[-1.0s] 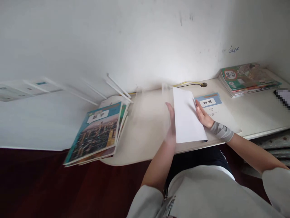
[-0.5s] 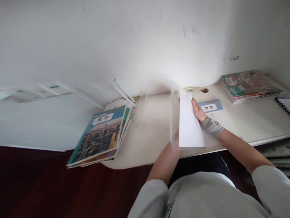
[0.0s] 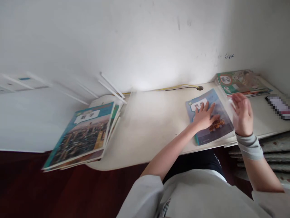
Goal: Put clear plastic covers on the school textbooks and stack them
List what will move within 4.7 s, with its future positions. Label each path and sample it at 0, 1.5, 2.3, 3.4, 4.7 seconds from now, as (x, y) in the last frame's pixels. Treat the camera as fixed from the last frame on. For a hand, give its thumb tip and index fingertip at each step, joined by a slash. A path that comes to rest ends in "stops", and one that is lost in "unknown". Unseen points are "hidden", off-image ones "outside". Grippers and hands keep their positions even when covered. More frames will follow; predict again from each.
blue physics textbook: (209, 117) (197, 128) (198, 121) (193, 123) (193, 123)
clear plastic book cover: (217, 115) (197, 127) (198, 121) (193, 123) (193, 123)
left hand: (218, 116)/(214, 104) (178, 106)/(179, 107) (193, 124)/(186, 114) (188, 118)/(183, 110) (178, 113)/(169, 109)
right hand: (241, 104)/(234, 94) (220, 113)/(219, 113) (211, 103)/(212, 102) (196, 119)/(198, 109) (200, 112)/(201, 106)

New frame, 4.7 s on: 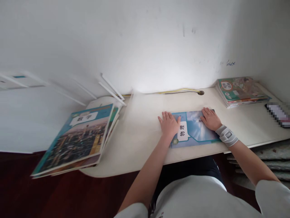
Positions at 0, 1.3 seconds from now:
left hand: (179, 117)/(170, 113) (171, 112)/(171, 109)
right hand: (201, 117)/(202, 110) (212, 103)/(211, 102)

